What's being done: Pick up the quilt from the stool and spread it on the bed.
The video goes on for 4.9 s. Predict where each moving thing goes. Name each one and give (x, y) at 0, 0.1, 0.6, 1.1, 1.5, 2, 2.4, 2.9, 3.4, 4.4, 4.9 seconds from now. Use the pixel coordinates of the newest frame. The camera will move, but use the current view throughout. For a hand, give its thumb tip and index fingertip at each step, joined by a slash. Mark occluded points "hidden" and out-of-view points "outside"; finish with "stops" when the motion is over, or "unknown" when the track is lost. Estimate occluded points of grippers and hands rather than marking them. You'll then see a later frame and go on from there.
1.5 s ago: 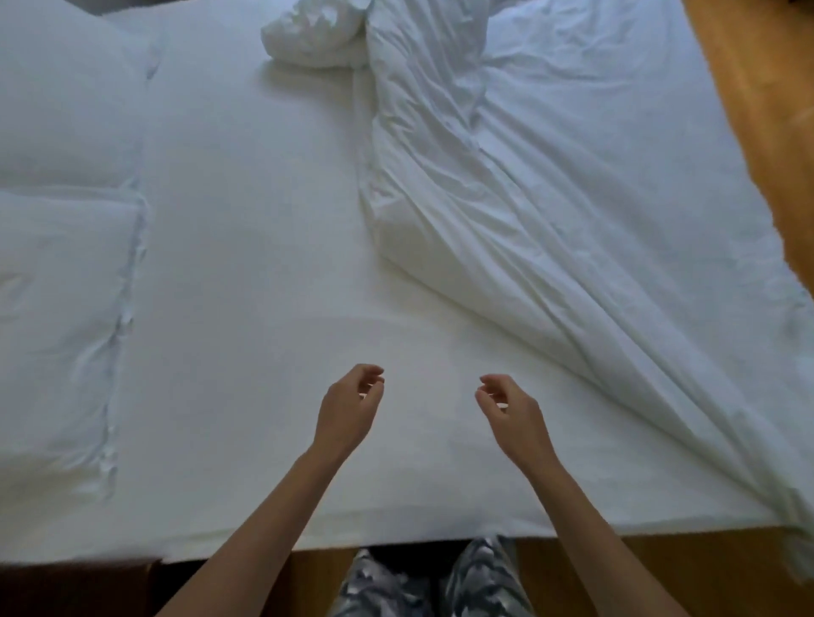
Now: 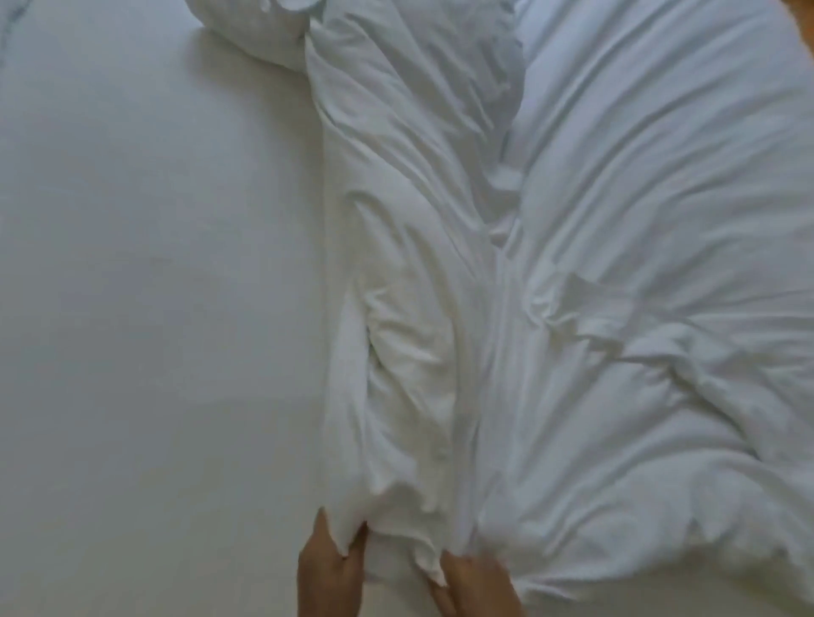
white quilt: (560, 293) (567, 291) (542, 274) (544, 269) (465, 306) (373, 409) (181, 579) (194, 540) (143, 586) (166, 530) outside
left hand: (371, 524)/(354, 494) (377, 516)/(357, 509) (304, 364)/(272, 338) (368, 295)/(334, 283) (142, 518)/(124, 508) outside outside outside outside outside outside
right hand: (426, 551)/(446, 528) (428, 556)/(441, 523) (346, 303)/(362, 293) (344, 546)/(342, 519) outside outside outside outside outside outside/(45, 611) outside

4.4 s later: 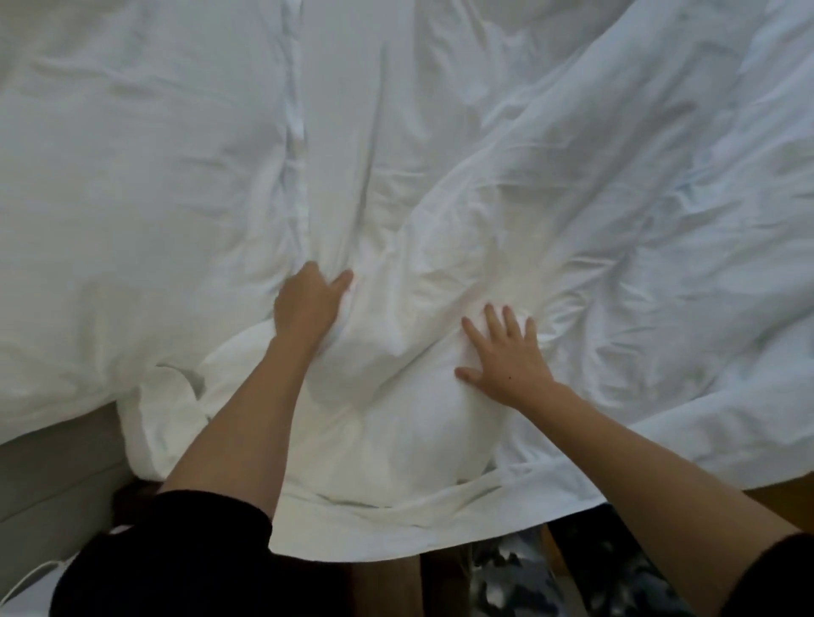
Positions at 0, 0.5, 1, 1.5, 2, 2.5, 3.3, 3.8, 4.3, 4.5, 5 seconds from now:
white quilt: (560, 254) (448, 223) (387, 275) (396, 298) outside outside outside outside outside outside outside
left hand: (346, 268)/(314, 278) (61, 326)/outside (189, 454)/(130, 453) (151, 564)/(140, 553) (425, 568)/(410, 528) outside outside outside outside outside outside
right hand: (456, 363)/(467, 310) (422, 407)/(422, 354) (467, 486)/(462, 465) (486, 576)/(482, 537) outside/(691, 567) outside outside outside outside outside outside

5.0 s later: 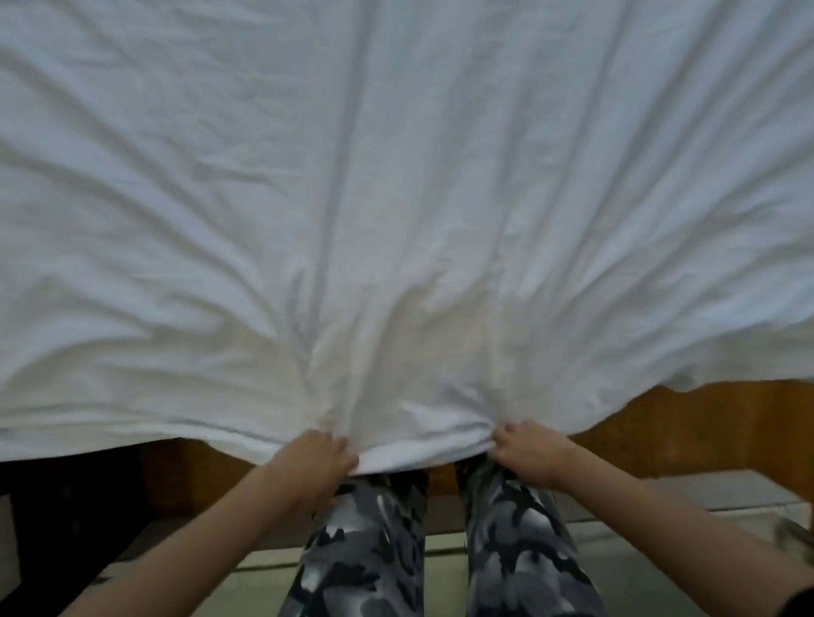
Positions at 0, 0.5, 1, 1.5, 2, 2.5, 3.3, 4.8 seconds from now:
white quilt: (407, 204) (345, 40) (345, 40) (345, 40) (345, 40) outside outside outside
left hand: (339, 472)/(351, 455) (382, 293)/(388, 255) (413, 370)/(422, 310) (541, 508)/(551, 398) outside outside outside unknown
right hand: (511, 460)/(496, 449) (516, 273)/(516, 237) (600, 376)/(622, 336) outside outside outside outside unknown

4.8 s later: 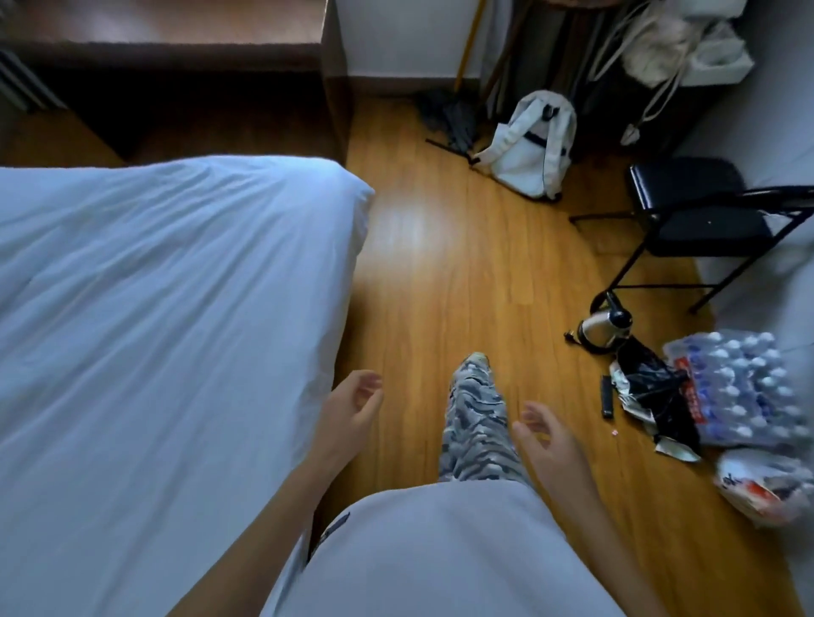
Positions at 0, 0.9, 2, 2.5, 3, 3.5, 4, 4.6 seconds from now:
white quilt: (153, 356) (153, 356) (153, 356) (153, 356) (153, 356) (153, 356) outside outside
left hand: (382, 389)/(385, 379) (334, 33)/(334, 23) (53, 12)/(48, 10) outside outside outside outside outside
right hand: (514, 424)/(517, 404) outside/(413, 2) outside outside outside outside outside outside

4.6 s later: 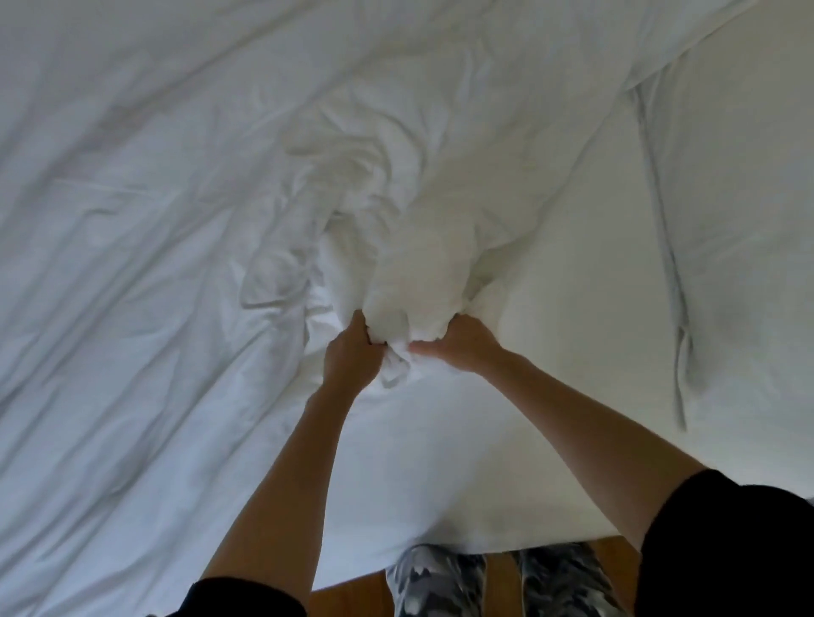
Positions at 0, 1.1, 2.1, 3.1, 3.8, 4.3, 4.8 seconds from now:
white quilt: (254, 216) (523, 325) (400, 363) (516, 359) (448, 312) (364, 362) (89, 430)
left hand: (375, 343)/(369, 319) outside (551, 504)/(535, 511) (711, 480)/(685, 444) (802, 565)/(736, 523) outside outside
right hand: (406, 346)/(436, 327) outside (572, 508)/(586, 498) (752, 487)/(753, 443) (813, 582)/(803, 543) outside outside

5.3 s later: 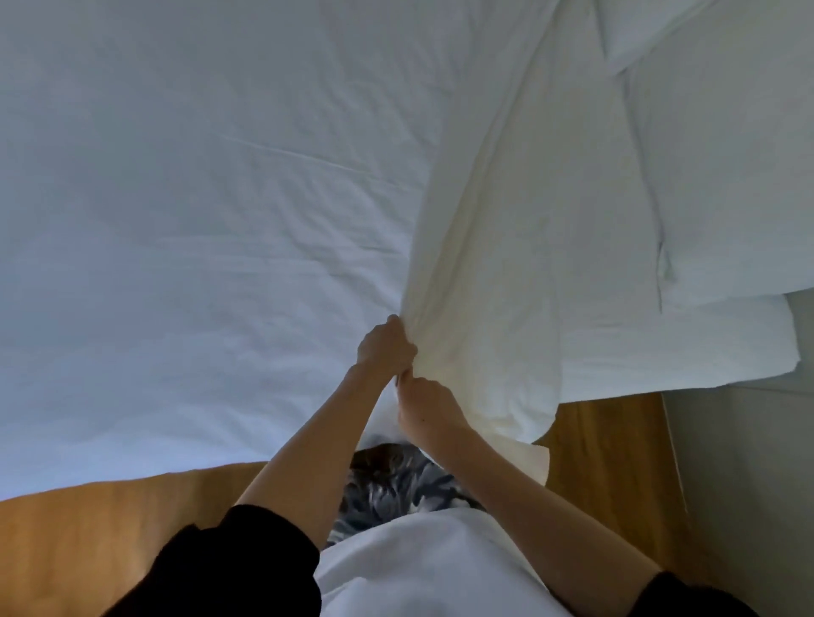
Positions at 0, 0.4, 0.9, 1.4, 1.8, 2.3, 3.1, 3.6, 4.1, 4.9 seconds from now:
white quilt: (267, 229) (306, 282) (348, 308) (365, 330) (363, 339) (347, 319) (364, 224) (349, 198) (328, 218) (338, 276)
left hand: (403, 347)/(395, 337) (320, 421)/(318, 401) (363, 386)/(339, 366) (314, 371)/(314, 379) (352, 370)/(343, 381) (333, 392)/(327, 404) (381, 221)/(362, 208) (376, 166)/(373, 169) (284, 167)/(291, 184) (279, 271)/(282, 285)
right hand: (406, 398)/(406, 359) (331, 497)/(338, 467) (475, 418)/(482, 389) (477, 401)/(489, 379) (446, 399)/(450, 380) (431, 418)/(432, 405) (425, 213)/(438, 201) (390, 141)/(402, 145) (311, 159)/(328, 149) (418, 289)/(429, 271)

